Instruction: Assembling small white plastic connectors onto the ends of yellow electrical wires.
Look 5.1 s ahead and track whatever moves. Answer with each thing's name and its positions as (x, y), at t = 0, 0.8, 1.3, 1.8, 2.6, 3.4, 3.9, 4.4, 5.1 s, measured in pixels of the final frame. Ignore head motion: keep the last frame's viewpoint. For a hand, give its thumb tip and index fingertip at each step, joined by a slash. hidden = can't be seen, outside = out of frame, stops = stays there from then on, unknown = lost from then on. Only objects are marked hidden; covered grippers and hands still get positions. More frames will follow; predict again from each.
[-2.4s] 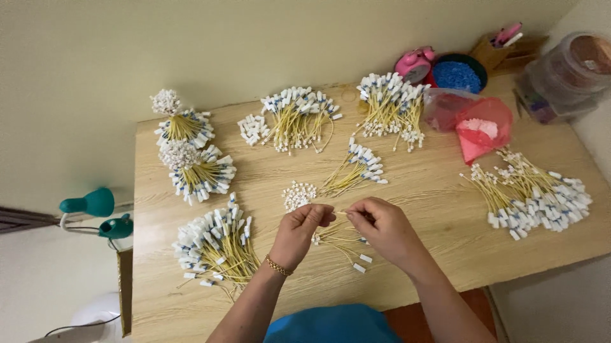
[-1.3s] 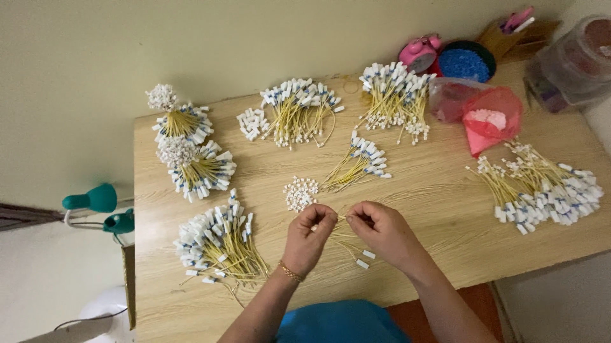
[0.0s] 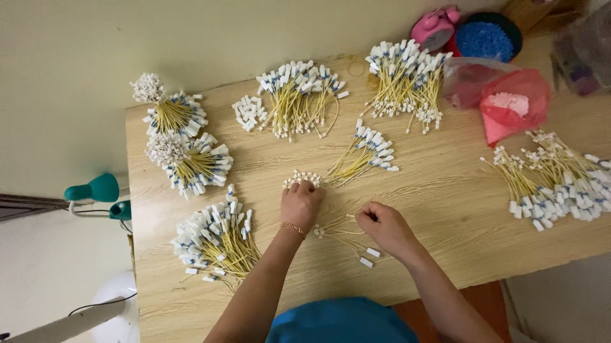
yellow wire with white and blue plug: (352, 216) (343, 223) (347, 226) (344, 227) (337, 222) hidden hidden hidden hidden
yellow wire with white and blue plug: hidden hidden hidden hidden hidden (359, 205) (374, 214) (344, 221) (343, 224)
left hand: (318, 198)/(322, 194) (322, 217)/(327, 216) (326, 224)/(334, 220) (328, 224)/(335, 221) (326, 227)/(328, 227) (355, 211)/(349, 188) (333, 218)/(337, 218) (324, 219)/(336, 218) (327, 222)/(334, 219)
right hand: (358, 216)/(361, 223) (351, 223)/(353, 229) (350, 230)/(354, 233) (350, 232)/(354, 232) (344, 221)/(353, 225) (379, 209)/(385, 204) (414, 222)/(423, 217) (350, 230)/(353, 227) (350, 234)/(355, 231)

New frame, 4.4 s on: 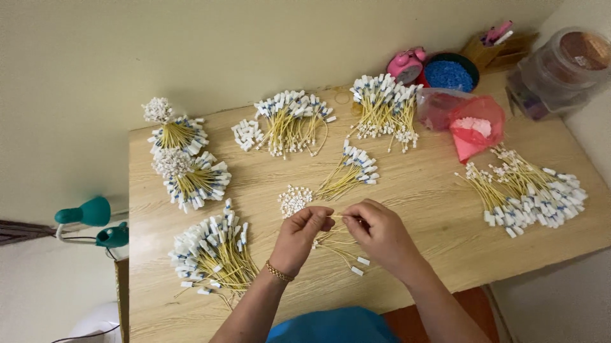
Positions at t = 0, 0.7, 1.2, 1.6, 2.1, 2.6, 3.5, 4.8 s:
yellow wire with white and blue plug: (339, 214) (338, 217) (336, 217) (332, 234) (339, 231) (337, 226) (343, 229) (343, 230)
left hand: (322, 215)/(331, 214) (324, 217)/(330, 215) (325, 217)/(328, 222) (324, 233)/(326, 238) (280, 218)/(275, 215) (293, 223)/(291, 224) (324, 228)/(331, 223) (327, 228)/(333, 223)
right hand: (345, 219)/(348, 217) (345, 223)/(349, 221) (342, 222)/(343, 217) (337, 234)/(338, 238) (344, 232)/(347, 237) (343, 226)/(345, 231) (348, 232)/(351, 231) (348, 232)/(352, 234)

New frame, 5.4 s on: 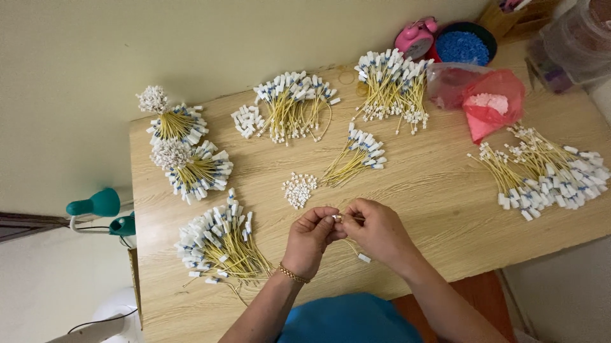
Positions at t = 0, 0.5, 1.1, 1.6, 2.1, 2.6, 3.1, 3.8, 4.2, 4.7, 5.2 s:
yellow wire with white and blue plug: hidden hidden (358, 175) (361, 207) (351, 212) (338, 207) (338, 210) (337, 217) (333, 227) (337, 220) (336, 217)
left hand: (330, 217)/(336, 213) (322, 226)/(325, 220) (320, 213)/(319, 206) (358, 207)/(362, 207) (329, 213)/(328, 215) (314, 204)/(326, 205) (326, 213)/(331, 212) (329, 219)/(330, 222) (326, 228)/(328, 234) (296, 213)/(292, 214) (298, 215)/(294, 215)
right hand: (344, 219)/(350, 223) (366, 191)/(369, 193) (373, 174)/(379, 172) (376, 212)/(381, 203) (373, 213)/(376, 201) (347, 212)/(350, 210) (345, 214)/(344, 216) (342, 221)/(343, 222) (339, 227)/(340, 231) (339, 221)/(346, 231) (339, 217)/(346, 227)

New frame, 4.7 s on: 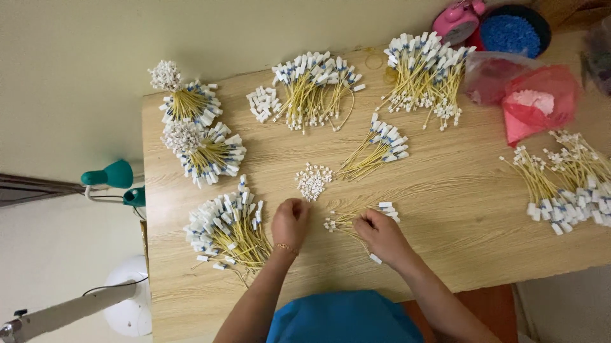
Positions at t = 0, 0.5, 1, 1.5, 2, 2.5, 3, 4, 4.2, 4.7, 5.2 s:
yellow wire with white and blue plug: hidden hidden hidden hidden hidden hidden hidden hidden hidden (370, 175) (378, 211)
small white plastic connector: hidden (312, 206) (342, 223) (347, 224) (347, 223) (348, 224) (351, 225) hidden hidden hidden hidden
left hand: (308, 207)/(304, 207) (311, 209)/(306, 209) (339, 228)/(340, 218) (340, 227)/(344, 220) (340, 226)/(345, 219) (340, 226)/(345, 218) (343, 226)/(348, 220) (329, 219)/(331, 212) (336, 200)/(334, 187) (341, 213)/(338, 196) (373, 215)/(373, 213)
right hand: (353, 221)/(360, 232) (355, 218)/(361, 229) (355, 226)/(361, 234) (358, 226)/(363, 233) (360, 222)/(360, 231) (358, 227)/(364, 230) (357, 227)/(360, 232) (390, 168)/(388, 163) (393, 171)/(397, 167) (392, 170)/(392, 163) (397, 220)/(398, 216)

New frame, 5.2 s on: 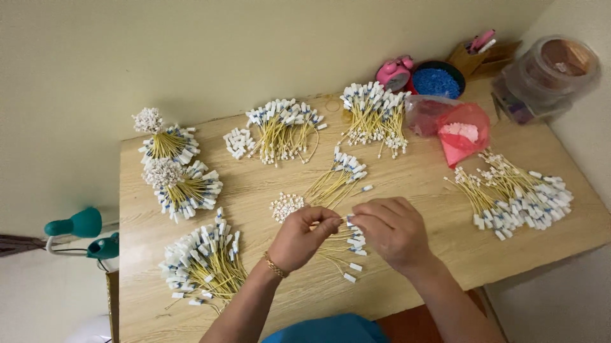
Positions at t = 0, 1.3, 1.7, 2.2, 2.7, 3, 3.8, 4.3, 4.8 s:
yellow wire with white and blue plug: (342, 219) (326, 224) (326, 227) (325, 224) (324, 232) (321, 244) (325, 233) (323, 231) (326, 235)
left hand: (338, 224)/(339, 223) (316, 227)/(320, 223) (318, 230)/(321, 229) (309, 229)/(317, 225) (315, 233)/(318, 232) (311, 243)/(315, 247) (290, 227)/(285, 226) (309, 235)/(311, 230) (311, 238)/(314, 231)
right hand: (357, 223)/(356, 218) (333, 227)/(330, 227) (331, 230)/(331, 232) (331, 228)/(332, 230) (329, 233)/(330, 237) (325, 247)/(331, 252) (330, 231)/(335, 239) (326, 229)/(330, 235) (328, 238)/(333, 238)

